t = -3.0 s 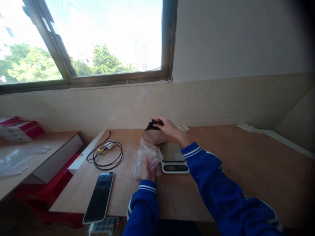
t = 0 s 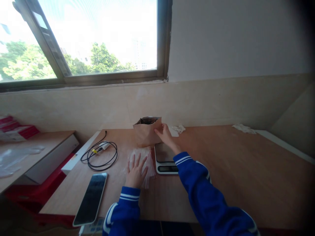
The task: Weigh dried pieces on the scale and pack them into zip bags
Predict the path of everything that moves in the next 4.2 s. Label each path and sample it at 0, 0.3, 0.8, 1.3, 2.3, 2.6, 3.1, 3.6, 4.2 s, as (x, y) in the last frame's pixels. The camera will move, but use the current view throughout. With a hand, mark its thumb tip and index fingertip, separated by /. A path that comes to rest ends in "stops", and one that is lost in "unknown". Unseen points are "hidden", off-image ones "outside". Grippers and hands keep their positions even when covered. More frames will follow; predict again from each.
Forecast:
left hand: (145, 167)/(147, 157) (149, 160)/(148, 152) (150, 159)/(148, 154) (146, 159)/(146, 153) (144, 110)/(147, 106) (148, 115)/(148, 117) (149, 120)/(150, 117) (149, 121)/(148, 120) (148, 116)/(146, 117)
right hand: (155, 129)/(160, 123) (158, 129)/(162, 124) (185, 169)/(176, 168) (176, 166)/(172, 169) (203, 155)/(204, 154) stops

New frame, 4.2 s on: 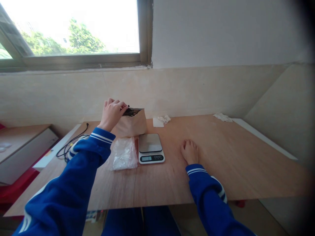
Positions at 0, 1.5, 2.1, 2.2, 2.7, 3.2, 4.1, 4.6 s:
brown paper pouch: (133, 123) (123, 122) (120, 121) stops
dark dried peel piece: (126, 108) (117, 104) (132, 128) (129, 135) (127, 141) (129, 144) (128, 143) (127, 140)
left hand: (128, 107)/(126, 109) (117, 105)/(115, 105) (129, 127)/(129, 128) (125, 133)/(128, 135) (125, 139)/(126, 140) (127, 141)/(128, 143) (124, 140)/(126, 141) (126, 141)/(125, 141)
right hand: (184, 145)/(186, 142) (184, 144)/(185, 142) (179, 147)/(175, 145) (176, 152)/(170, 149) (168, 160)/(161, 156) (169, 161)/(161, 157) (168, 161)/(160, 159) (170, 157)/(163, 155)

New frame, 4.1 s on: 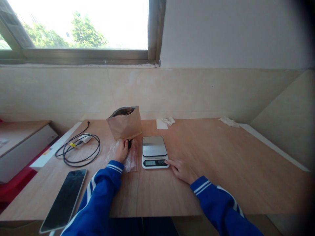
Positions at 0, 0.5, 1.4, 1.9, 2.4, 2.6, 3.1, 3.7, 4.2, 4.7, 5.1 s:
dark dried peel piece: (129, 144) (129, 140) (127, 141) (148, 139) (157, 140) (156, 142) stops
brown and orange dried peel piece: hidden hidden hidden hidden hidden hidden hidden hidden hidden (129, 114) (140, 121)
left hand: (126, 141)/(128, 142) (128, 142)/(127, 141) (130, 142)/(124, 140) (149, 139)/(148, 138) (156, 139)/(155, 136) (153, 136)/(151, 134) (129, 108)/(130, 109) (131, 115)/(130, 116) (132, 118)/(132, 117) (132, 117)/(133, 115) (141, 124)/(143, 118)
right hand: (172, 165)/(164, 163) (174, 162)/(167, 159) (180, 154)/(180, 151) stops

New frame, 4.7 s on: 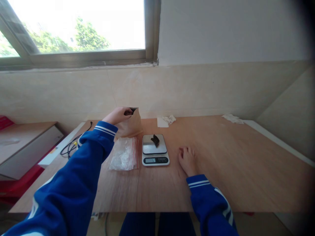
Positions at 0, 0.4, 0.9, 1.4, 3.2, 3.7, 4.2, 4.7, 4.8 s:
brown and orange dried peel piece: (128, 113) (138, 119) (148, 144) stops
curved tan dried peel piece: hidden hidden hidden hidden hidden (124, 118) (129, 115) (154, 151) (156, 152)
left hand: (132, 116)/(133, 114) (140, 123)/(141, 117) (152, 148)/(151, 141) (137, 120)/(139, 116) (133, 123)/(131, 121) (132, 121)/(126, 116) (133, 121)/(131, 112) (154, 154)/(159, 149) (155, 155)/(161, 149)

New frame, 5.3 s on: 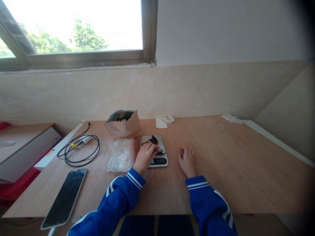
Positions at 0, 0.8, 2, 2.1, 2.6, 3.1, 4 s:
clear zip bag: (122, 155) (122, 155) (115, 155) (115, 160) (114, 163) (118, 153) (113, 153)
curved tan dried peel piece: (157, 150) (157, 148) (155, 149) (155, 149) (155, 149) (156, 150) (131, 158)
left hand: (157, 152)/(159, 149) (155, 154)/(158, 150) (125, 156)/(125, 153) (128, 158)/(127, 153) (124, 155)/(126, 149) (126, 146)/(125, 142) (125, 150)/(125, 144)
right hand: (181, 153)/(181, 149) (181, 153)/(180, 150) (178, 154)/(174, 152) (166, 156)/(163, 154) (150, 157)/(149, 155) (158, 154)/(157, 147) (149, 133)/(145, 135)

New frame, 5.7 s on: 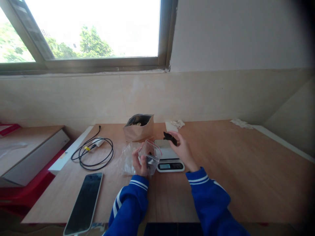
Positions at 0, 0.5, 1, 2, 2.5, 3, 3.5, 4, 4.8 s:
clear zip bag: hidden (144, 160) (144, 158) (165, 166) (167, 171) (170, 172) (172, 172) stops
dark dried peel piece: (170, 138) (146, 148) (145, 158) (162, 168) (166, 172) (168, 175) stops
brown and orange dried peel piece: hidden (148, 160) (147, 160) (172, 168) (175, 173) (178, 175) stops
right hand: (171, 142)/(169, 132) (148, 150)/(143, 142) (153, 154)/(155, 144) (178, 159)/(174, 158) (182, 164)/(179, 162) (188, 165)/(183, 164) (189, 166)/(185, 164) (194, 169)/(192, 167) (194, 169)/(191, 167)

